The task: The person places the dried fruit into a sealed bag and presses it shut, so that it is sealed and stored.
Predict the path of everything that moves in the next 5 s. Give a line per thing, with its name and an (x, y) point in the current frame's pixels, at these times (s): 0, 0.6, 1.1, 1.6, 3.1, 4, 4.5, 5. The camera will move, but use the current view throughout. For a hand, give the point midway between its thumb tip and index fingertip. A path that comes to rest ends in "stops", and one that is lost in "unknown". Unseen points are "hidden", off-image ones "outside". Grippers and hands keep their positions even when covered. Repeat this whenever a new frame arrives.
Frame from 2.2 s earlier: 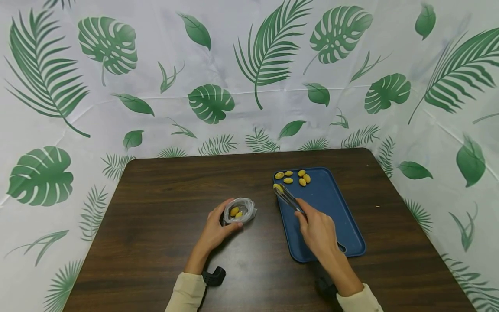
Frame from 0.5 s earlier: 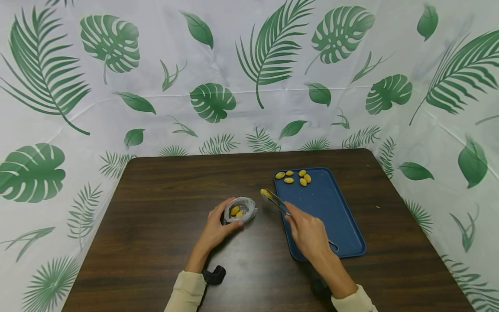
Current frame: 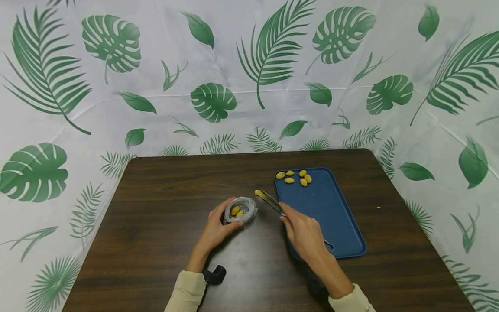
metal tongs: (282, 213) (279, 215) (274, 216) (269, 217) (289, 209) (299, 204) (303, 205) (306, 205)
yellow dried fruit: (259, 193) (254, 195) (248, 197) (244, 200) (241, 209) stops
right hand: (281, 211) (277, 212) (272, 213) (268, 216) (289, 206) (299, 203) (303, 201) (306, 199)

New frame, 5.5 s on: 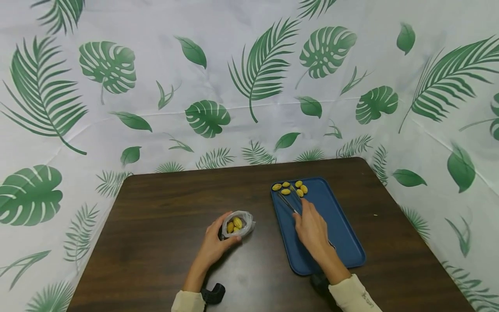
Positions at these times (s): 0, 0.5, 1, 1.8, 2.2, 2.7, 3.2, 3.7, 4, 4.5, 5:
yellow dried fruit: (285, 192) (285, 192) (285, 192) (285, 192) (284, 194) (283, 196) (283, 197) (282, 197) (281, 192) (278, 191) (273, 194)
right hand: (299, 205) (299, 203) (300, 203) (302, 206) (303, 209) (303, 212) (305, 215) (304, 216) (303, 213) (301, 211) (295, 214)

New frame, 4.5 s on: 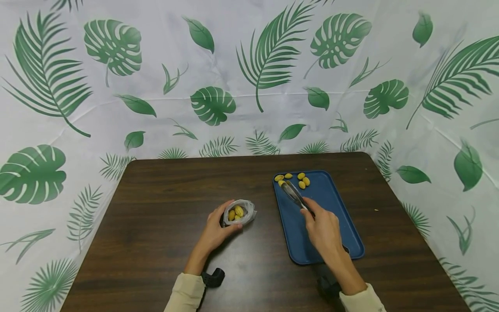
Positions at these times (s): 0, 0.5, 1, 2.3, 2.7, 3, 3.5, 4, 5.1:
metal tongs: (303, 205) (299, 209) (291, 212) (279, 218) (275, 217) (272, 218) (268, 218) (273, 215) (295, 207)
yellow dried fruit: (281, 183) (276, 186) (268, 190) (254, 195) (249, 197) (246, 198) (240, 199) (235, 210) (235, 210)
right hand: (304, 204) (298, 206) (291, 210) (279, 215) (275, 215) (272, 216) (267, 216) (271, 212) (295, 203)

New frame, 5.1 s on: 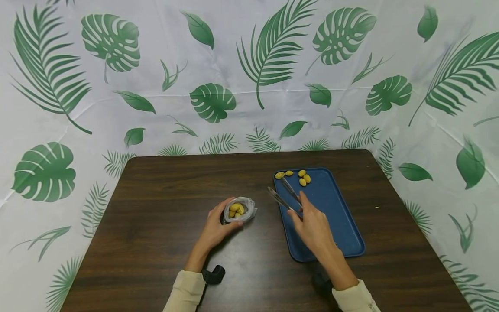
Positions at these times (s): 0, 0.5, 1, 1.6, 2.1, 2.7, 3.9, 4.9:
metal tongs: (296, 205) (300, 203) (306, 199) (310, 195) (313, 197) (314, 199) (312, 200) (303, 203)
yellow dried fruit: (302, 182) (302, 182) (302, 182) (302, 182) (302, 182) (303, 183) (296, 178) (284, 178)
right hand: (296, 201) (299, 199) (305, 196) (312, 193) (314, 193) (315, 195) (310, 196) (301, 198)

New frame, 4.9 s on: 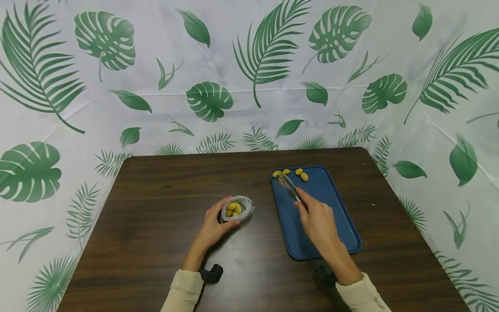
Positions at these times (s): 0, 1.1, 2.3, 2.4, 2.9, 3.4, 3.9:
metal tongs: (300, 200) (286, 208) (276, 213) (276, 213) (270, 213) (267, 214) (272, 211)
yellow dried fruit: (281, 176) (268, 185) (257, 189) (256, 189) (250, 192) (246, 194) (244, 208)
right hand: (298, 196) (285, 203) (274, 208) (274, 208) (269, 211) (265, 212) (269, 208)

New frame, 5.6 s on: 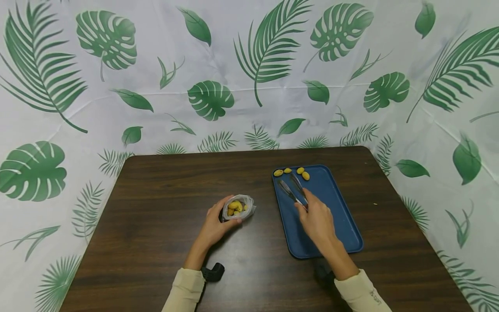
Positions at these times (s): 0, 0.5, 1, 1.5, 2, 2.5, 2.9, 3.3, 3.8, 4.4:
metal tongs: (302, 200) (307, 199) (309, 197) (311, 194) (312, 194) (315, 194) (318, 194) (319, 194) (317, 195) (315, 199)
yellow dried fruit: (306, 175) (306, 175) (306, 175) (306, 175) (306, 175) (306, 175) (306, 175) (307, 175) (297, 176) (291, 181)
right hand: (301, 196) (305, 195) (310, 194) (312, 191) (311, 188) (316, 188) (318, 191) (320, 191) (318, 192) (313, 196)

